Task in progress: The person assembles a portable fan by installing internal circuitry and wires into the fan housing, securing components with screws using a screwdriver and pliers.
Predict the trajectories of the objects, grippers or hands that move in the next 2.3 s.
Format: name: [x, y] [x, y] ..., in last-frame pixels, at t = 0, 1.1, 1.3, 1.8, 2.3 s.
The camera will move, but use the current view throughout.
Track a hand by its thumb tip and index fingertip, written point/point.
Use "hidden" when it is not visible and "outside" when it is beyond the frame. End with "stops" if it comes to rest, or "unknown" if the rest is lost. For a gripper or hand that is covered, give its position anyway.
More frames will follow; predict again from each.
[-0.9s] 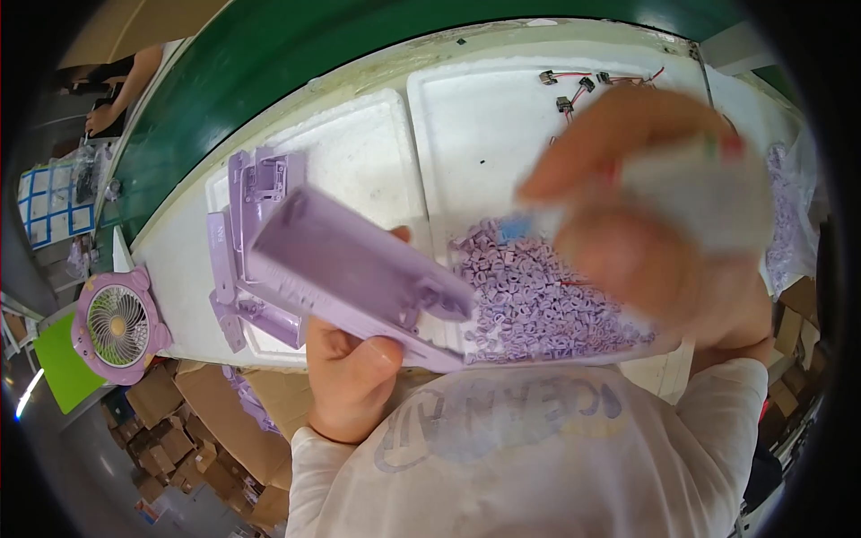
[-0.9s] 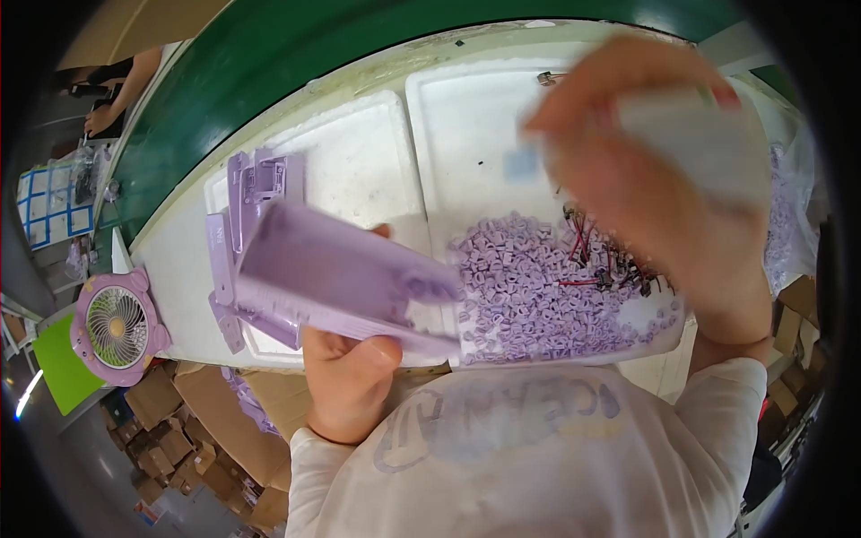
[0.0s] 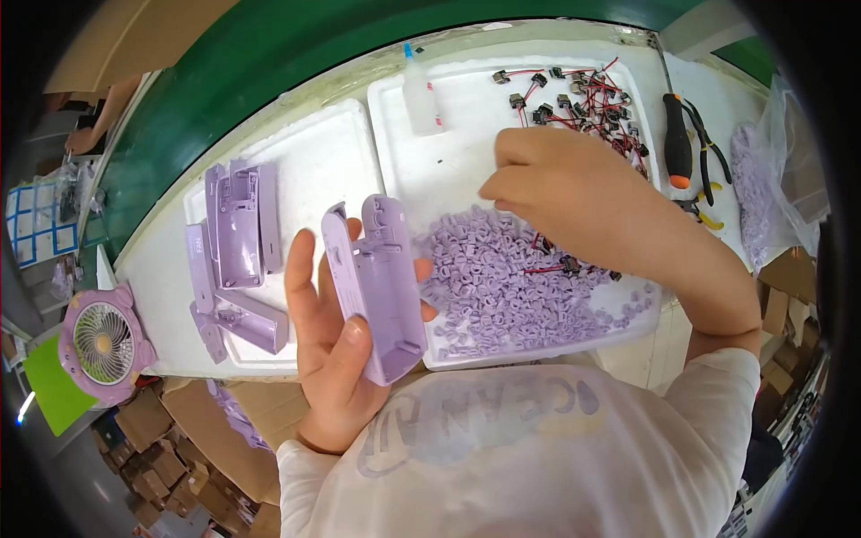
purple plastic fan housing: [377, 289] [374, 317] [379, 312] [385, 323] [324, 277]
black and orange screwdriver: [674, 118] [574, 295] [580, 296] [576, 339] [569, 332]
left hand: [357, 327]/[314, 227] [339, 286]/[418, 261] [347, 284]/[424, 261] [355, 303]/[398, 276] [366, 284]/[371, 275]
right hand: [524, 199]/[519, 189] [650, 320]/[636, 265] [647, 322]/[632, 271] [581, 352]/[553, 299] [561, 342]/[526, 281]

